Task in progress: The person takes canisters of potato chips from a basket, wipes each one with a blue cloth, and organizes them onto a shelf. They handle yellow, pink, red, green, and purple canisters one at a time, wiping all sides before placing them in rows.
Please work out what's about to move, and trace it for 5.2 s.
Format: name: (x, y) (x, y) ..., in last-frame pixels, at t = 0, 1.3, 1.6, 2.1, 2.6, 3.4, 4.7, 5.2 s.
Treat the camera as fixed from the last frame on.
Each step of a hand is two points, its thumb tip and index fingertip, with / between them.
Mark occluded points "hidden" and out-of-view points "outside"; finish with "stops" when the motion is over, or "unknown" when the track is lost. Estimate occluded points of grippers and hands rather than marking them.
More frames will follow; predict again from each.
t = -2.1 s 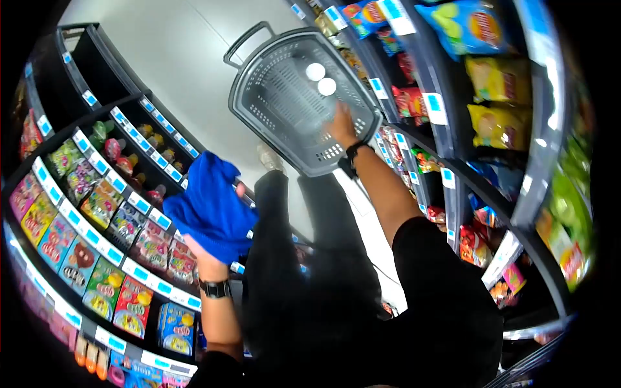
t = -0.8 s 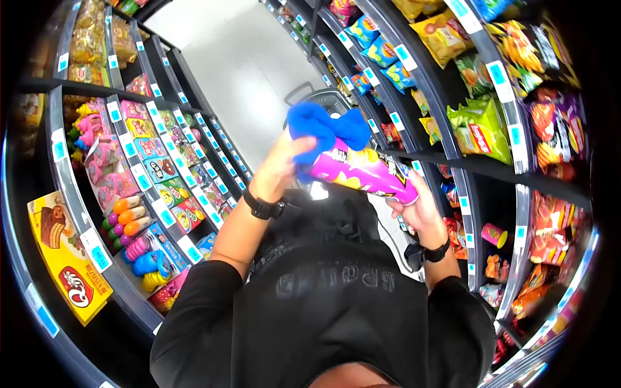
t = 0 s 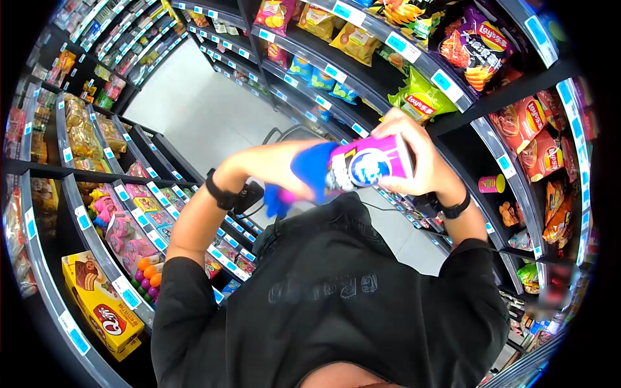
blue cloth: (306, 173) (295, 139) (267, 141) (239, 133) (283, 115) (335, 93) (389, 186) (472, 176)
purple chip canister: (351, 167) (290, 122) (289, 132) (311, 162) (331, 161) (359, 156) (418, 180) hidden
left hand: (311, 203)/(340, 159) (298, 149)/(292, 115) (261, 134)/(276, 103) (219, 164)/(256, 90) (290, 108)/(298, 104) (349, 103)/(353, 87) (403, 220)/(427, 165) (481, 177)/(483, 171)
right hand: (379, 184)/(378, 140) (352, 134)/(311, 150) (321, 173)/(336, 155) (358, 172)/(321, 178) (383, 157)/(353, 181) (401, 164)/(367, 188) (467, 190)/(459, 156) unknown

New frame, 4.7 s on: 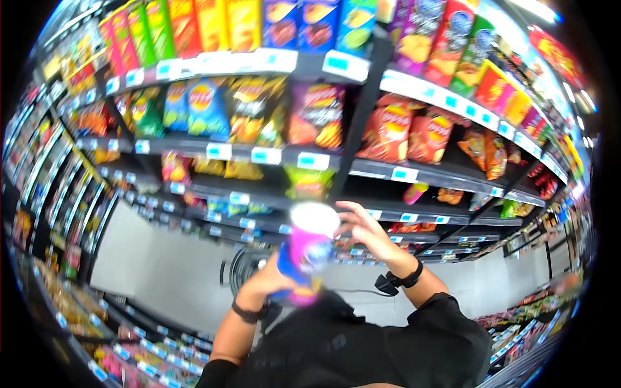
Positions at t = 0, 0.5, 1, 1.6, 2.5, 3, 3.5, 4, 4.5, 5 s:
blue cloth: (289, 270) (343, 223) (354, 156) (333, 154) (326, 162) (322, 164) (320, 171) (320, 178) (296, 228) (223, 294)
purple chip canister: (310, 252) (466, 146) outside (389, 4) outside outside outside hidden hidden hidden
left hand: (310, 286)/(313, 237) (347, 220)/(355, 211) (355, 152)/(359, 146) (336, 154)/(342, 150) (327, 155)/(329, 152) (321, 157)/(326, 154) (313, 160)/(317, 158) (327, 168)/(331, 167) (279, 203)/(305, 201) (200, 285)/(221, 268)
right hand: (346, 236)/(331, 215) (518, 117)/(501, 64) outside outside outside outside outside outside (498, 211)/(499, 221) (239, 293)/(230, 289)

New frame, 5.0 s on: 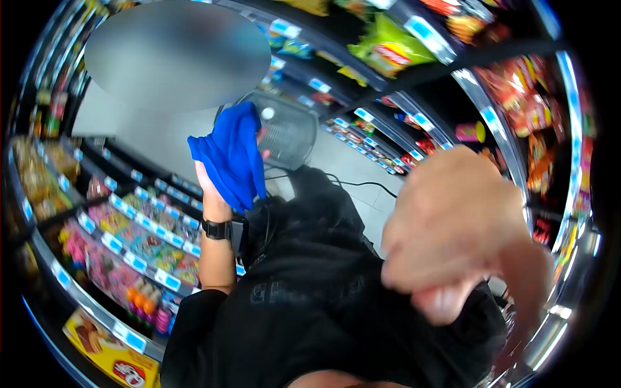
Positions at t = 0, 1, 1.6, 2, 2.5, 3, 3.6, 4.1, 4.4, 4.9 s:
blue cloth: (231, 155) (248, 192) (213, 145) (309, 121) (465, 172) (504, 217) (477, 240) (496, 220) (499, 213) (491, 227)
purple chip canister: (268, 115) (258, 119) (272, 119) (361, 150) (504, 217) (529, 235) (515, 253) (511, 209) (511, 213) (502, 237)
left hand: (198, 137)/(238, 116) (235, 201)/(242, 182) (194, 153)/(216, 128) (318, 146)/(328, 97) (475, 185)/(463, 161) (491, 230)/(518, 205) (480, 251)/(488, 221) (506, 225)/(506, 183) (511, 217)/(507, 179) (503, 232)/(507, 183)
right hand: (411, 285)/(409, 285) (265, 124)/(261, 112) (309, 106)/(305, 95) (402, 144)/(375, 158) (511, 214)/(511, 193) (522, 231)/(527, 214) (502, 244)/(511, 228) (498, 218)/(484, 198) (486, 224)/(493, 201) (486, 243)/(472, 225)

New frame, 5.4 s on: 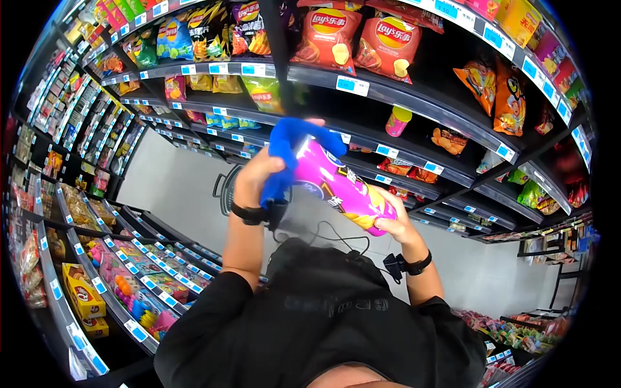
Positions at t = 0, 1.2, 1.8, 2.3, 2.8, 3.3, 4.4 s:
blue cloth: (293, 150) (260, 153) (236, 60) (272, 39) (284, 39) (288, 50) hidden
purple chip canister: (342, 189) (284, 144) hidden hidden outside outside hidden
left hand: (279, 147)/(317, 123) (272, 173)/(302, 130) (241, 57)/(262, 52) (276, 39)/(285, 34) (282, 43)/(290, 38) (285, 54)/(294, 45) unknown
right hand: (373, 224)/(362, 187) (314, 127)/(322, 83) unknown

